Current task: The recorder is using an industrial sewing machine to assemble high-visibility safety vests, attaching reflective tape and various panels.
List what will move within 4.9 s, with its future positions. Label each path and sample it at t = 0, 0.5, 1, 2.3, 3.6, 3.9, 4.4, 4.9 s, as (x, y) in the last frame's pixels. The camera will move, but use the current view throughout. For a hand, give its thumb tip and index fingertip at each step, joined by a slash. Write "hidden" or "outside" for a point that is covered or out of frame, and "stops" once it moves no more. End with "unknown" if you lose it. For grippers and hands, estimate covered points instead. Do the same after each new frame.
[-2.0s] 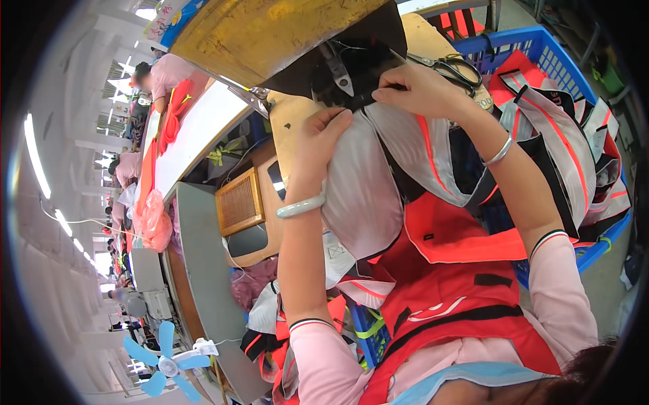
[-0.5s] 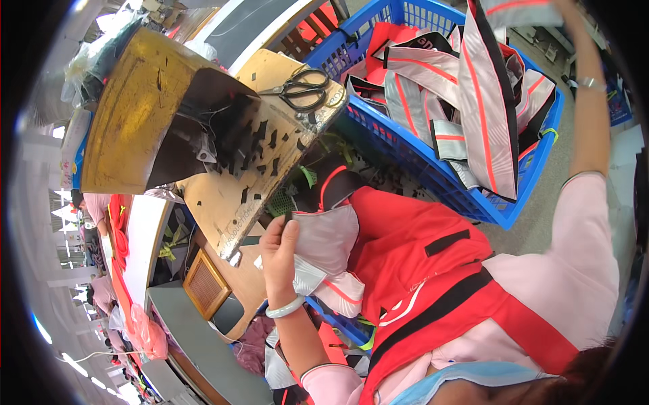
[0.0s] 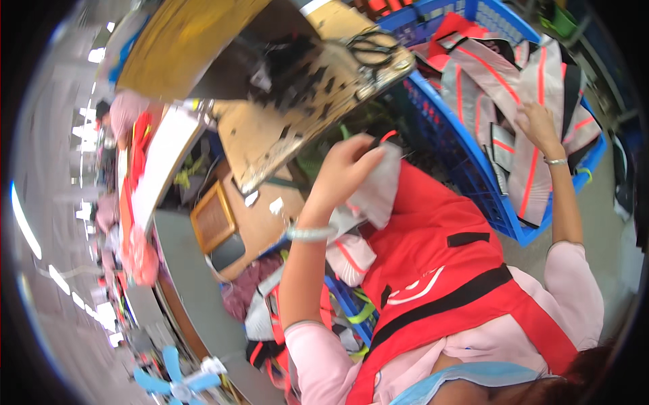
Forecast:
black-handled scissors: (365, 47) (365, 47) (365, 47) (365, 47) (385, 122) (370, 165) (376, 139) (367, 57)
grey vest piece with orange stripe: (537, 132) (534, 108) stops
grey, orange and black vest piece: (373, 190) (391, 202) (356, 194) (312, 152) (368, 192) (357, 198) (357, 190) (324, 175)
left hand: (382, 155)/(374, 152) (411, 151)/(407, 147) (337, 174)/(334, 166) (263, 104)/(268, 103) (310, 149)/(312, 142) (313, 150)/(314, 143) (295, 138)/(296, 132) (264, 105)/(265, 104)
right hand: (518, 118)/(520, 109) (402, 190)/(399, 171) (360, 147)/(364, 140) (286, 80)/(297, 86) (396, 142)/(385, 122) (388, 200)/(383, 151) (379, 149)/(383, 136) (380, 64)/(384, 48)

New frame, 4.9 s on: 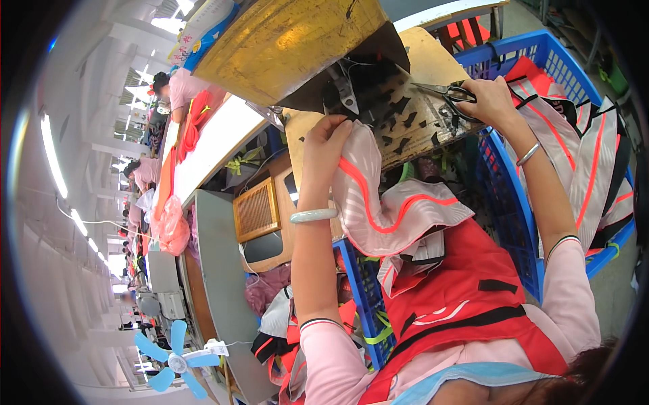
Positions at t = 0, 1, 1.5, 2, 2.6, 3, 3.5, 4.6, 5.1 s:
grey, orange and black vest piece: (390, 208) (445, 227) (454, 233) (452, 231) (426, 258) (426, 256) (387, 210) (376, 197) (379, 199)
left hand: (347, 124)/(347, 122) (404, 224)/(392, 189) (428, 238)/(407, 225) (410, 230)/(403, 214) (387, 221)/(389, 210) (383, 218)/(385, 208) (361, 154)/(363, 155) (349, 124)/(354, 128) (353, 122)/(356, 124)
right hand: (462, 106)/(468, 90) (468, 182)/(458, 173) (481, 191)/(474, 178) (491, 183)/(483, 176) (426, 218)/(428, 203) (416, 206)/(417, 190) (392, 147)/(396, 131) (374, 121)/(380, 113) (377, 115)/(385, 112)

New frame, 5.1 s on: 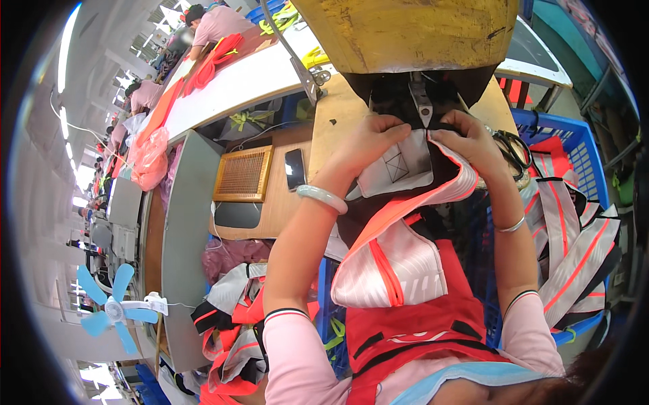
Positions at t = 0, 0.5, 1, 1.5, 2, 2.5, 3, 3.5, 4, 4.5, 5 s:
grey, orange and black vest piece: (401, 218) (444, 254) (456, 291) (455, 295) (466, 308) (443, 308) (466, 296) (455, 287) (445, 243) (446, 224) (443, 215)
grey, orange and black vest piece: hidden hidden hidden hidden hidden hidden hidden hidden (362, 258) (362, 244) (360, 245)
left hand: (408, 130)/(405, 133) (425, 200)/(413, 203) (443, 254)/(435, 242) (403, 271)/(406, 249) (381, 335)/(374, 320) (363, 326)/(368, 317) (414, 276)/(414, 256) (424, 251)/(420, 241) (408, 172)/(401, 167) (403, 140)/(396, 136) (395, 129)/(391, 128)
right hand: (435, 134)/(439, 134) (476, 264)/(468, 234) (461, 259)/(462, 252) (469, 258)/(469, 252) (475, 296)/(478, 285) (439, 320)/(445, 308) (475, 269)/(476, 260) (461, 248)/(463, 242) (454, 171)/(456, 168) (440, 135)/(445, 139) (439, 124)/(444, 130)

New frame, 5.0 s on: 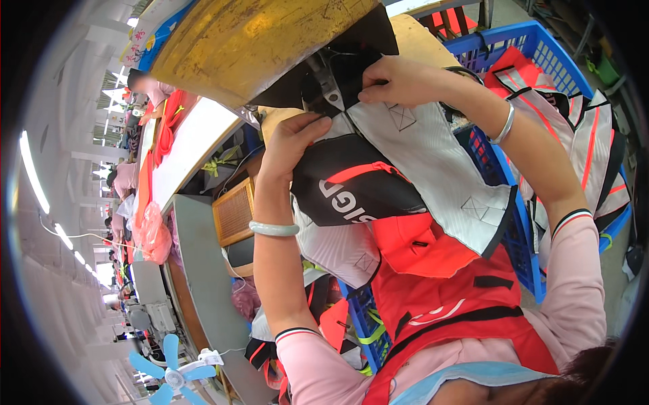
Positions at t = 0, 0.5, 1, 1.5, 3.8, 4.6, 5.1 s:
grey, orange and black vest piece: (411, 182) (466, 241) (476, 231) (477, 226) (427, 187) (424, 184) hidden
grey, orange and black vest piece: (340, 243) (386, 242) (389, 258) (411, 220) (340, 219) (340, 217) (376, 258)
left hand: (326, 122)/(326, 121) (374, 249)/(373, 242) (440, 224)/(436, 218) (439, 246)/(435, 234) (346, 129)/(341, 121) (329, 126)/(331, 124) (371, 233)/(371, 230)
right hand: (364, 97)/(374, 99) (535, 187)/(538, 188) (493, 246)/(493, 238) (449, 250)/(449, 243) (367, 110)/(371, 105) (376, 97)/(379, 98) unknown

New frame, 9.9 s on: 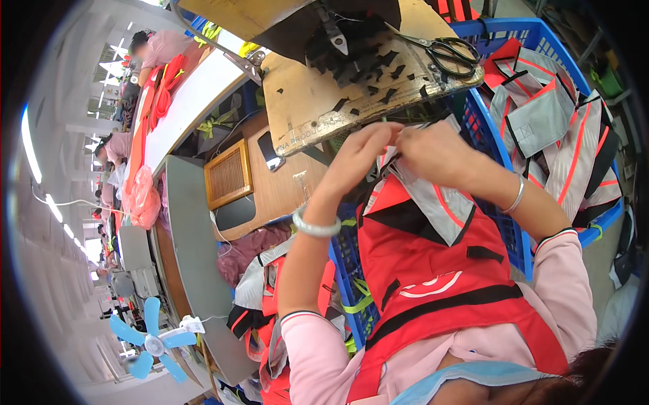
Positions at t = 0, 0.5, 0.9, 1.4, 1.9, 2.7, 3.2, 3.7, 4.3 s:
grey, orange and black vest piece: (421, 197) (410, 202) (365, 189) (371, 149) (366, 149) (429, 216) (439, 217) (426, 194) (412, 149)
left hand: (397, 149)/(401, 137) (392, 168)/(396, 148) (349, 114)/(349, 121) (321, 76)/(329, 90) (310, 67)/(320, 82) (370, 193)/(370, 180) (397, 177)/(391, 169) (364, 146)/(358, 137) (343, 83)/(338, 85)
right hand: (405, 161)/(406, 153) (424, 160)/(425, 142) (397, 112)/(399, 103) (363, 71)/(364, 63) (358, 56)/(362, 55) (417, 186)/(404, 177) (466, 163)/(462, 135) (401, 126)/(402, 122) (372, 65)/(374, 68)

